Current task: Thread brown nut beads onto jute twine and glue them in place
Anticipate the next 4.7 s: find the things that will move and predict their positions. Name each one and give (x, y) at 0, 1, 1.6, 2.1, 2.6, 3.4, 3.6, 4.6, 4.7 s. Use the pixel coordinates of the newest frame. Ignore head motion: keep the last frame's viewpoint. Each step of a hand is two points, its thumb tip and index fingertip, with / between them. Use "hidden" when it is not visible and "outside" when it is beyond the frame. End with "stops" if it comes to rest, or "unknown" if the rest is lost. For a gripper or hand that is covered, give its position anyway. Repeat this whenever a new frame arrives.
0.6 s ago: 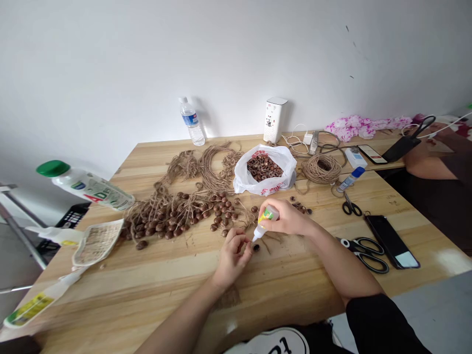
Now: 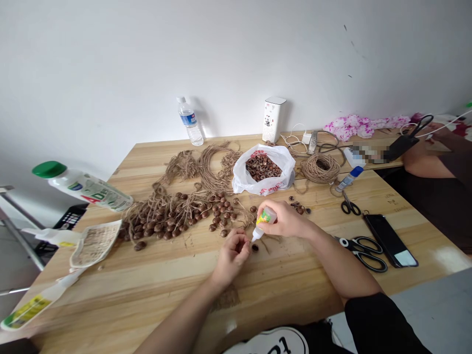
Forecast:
small white glue bottle with yellow-green label: (263, 221) (264, 219) (263, 217) (261, 224) (261, 217) (265, 236) (264, 237) (262, 242) (262, 243)
left hand: (249, 241)/(249, 246) (245, 236)/(247, 237) (247, 241)/(249, 238) (248, 242)/(248, 243) (241, 235)/(241, 238) (239, 233)/(241, 233) (239, 233)/(239, 234) (237, 236)/(235, 238) (237, 236)/(234, 238)
right hand: (261, 225)/(260, 218) (260, 218)/(261, 212) (262, 216)/(260, 210) (257, 229)/(256, 221) (258, 222)/(257, 213) (269, 246)/(276, 238) (268, 249)/(273, 242) (267, 246)/(271, 238) (267, 244)/(270, 238)

